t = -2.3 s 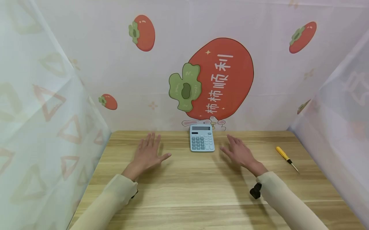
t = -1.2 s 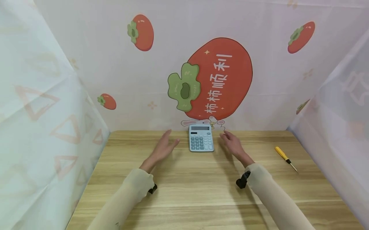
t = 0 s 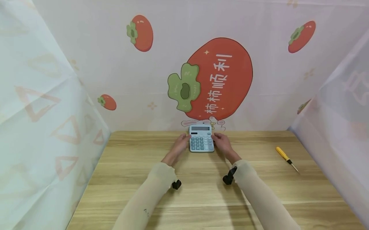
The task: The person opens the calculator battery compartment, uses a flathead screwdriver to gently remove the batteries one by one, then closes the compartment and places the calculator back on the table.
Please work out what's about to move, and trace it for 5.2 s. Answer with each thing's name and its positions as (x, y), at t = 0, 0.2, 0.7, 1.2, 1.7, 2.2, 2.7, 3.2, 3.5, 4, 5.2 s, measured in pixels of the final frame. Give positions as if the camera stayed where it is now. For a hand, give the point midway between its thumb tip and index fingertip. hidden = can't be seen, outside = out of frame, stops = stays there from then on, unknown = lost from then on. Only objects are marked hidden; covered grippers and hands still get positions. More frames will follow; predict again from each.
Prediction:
light blue calculator: (201, 139) (202, 139) (201, 139) (201, 140) (201, 141) (200, 143) (198, 145) (197, 149) (196, 152) stops
left hand: (185, 135) (186, 135) (189, 138) (189, 140) (189, 141) (188, 144) (185, 146) (183, 152) (183, 154) (183, 155) (186, 162)
right hand: (211, 134) (210, 135) (208, 136) (208, 138) (208, 140) (207, 142) (205, 145) (203, 149) (203, 152) (203, 153) (203, 144)

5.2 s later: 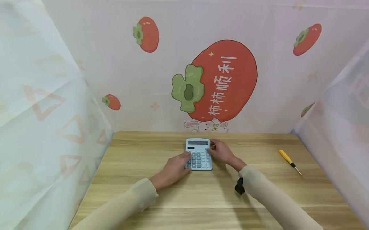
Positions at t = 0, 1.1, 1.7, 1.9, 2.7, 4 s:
light blue calculator: (199, 154) (199, 154) (198, 155) (199, 154) (199, 149) (195, 142)
left hand: (188, 163) (191, 165) (190, 165) (190, 165) (185, 154) (187, 147)
right hand: (206, 145) (202, 142) (203, 142) (203, 142) (206, 140) (205, 131)

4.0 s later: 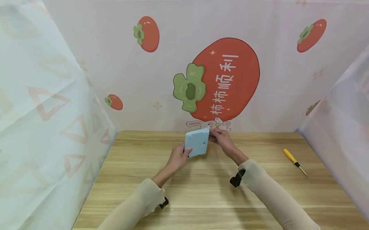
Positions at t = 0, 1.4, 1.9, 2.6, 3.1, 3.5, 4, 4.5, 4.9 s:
light blue calculator: (197, 142) (198, 151) (202, 156) (204, 160) stops
left hand: (189, 146) (187, 151) (190, 158) (192, 168) (189, 169) stops
right hand: (207, 130) (202, 136) (202, 139) (195, 143) (193, 143) (191, 144) (191, 145) stops

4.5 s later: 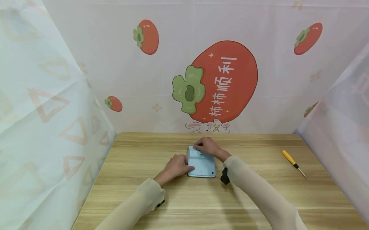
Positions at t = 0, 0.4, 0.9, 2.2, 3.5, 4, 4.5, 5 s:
left hand: (188, 169) (188, 169) (188, 169) (189, 158) (196, 162) stops
right hand: (191, 148) (189, 148) (189, 149) (194, 147) (198, 156) stops

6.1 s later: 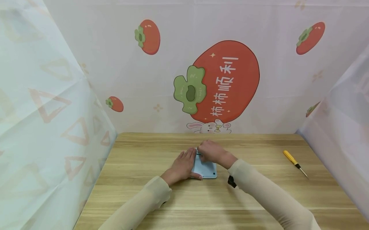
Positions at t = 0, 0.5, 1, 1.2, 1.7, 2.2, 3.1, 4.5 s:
small light blue battery cover: (198, 151) (199, 150) (198, 149) (198, 149) (199, 148) (199, 148) (205, 145) (218, 141)
right hand: (199, 157) (199, 156) (200, 157) (199, 155) (199, 153) (199, 152) (202, 144) (216, 140)

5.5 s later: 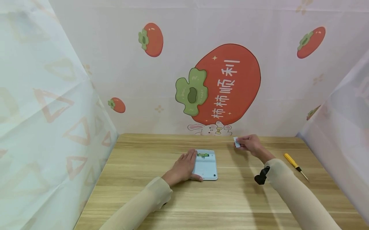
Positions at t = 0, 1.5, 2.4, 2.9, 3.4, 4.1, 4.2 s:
small light blue battery cover: (237, 142) (254, 148) stops
right hand: (234, 141) (251, 147) (253, 149) stops

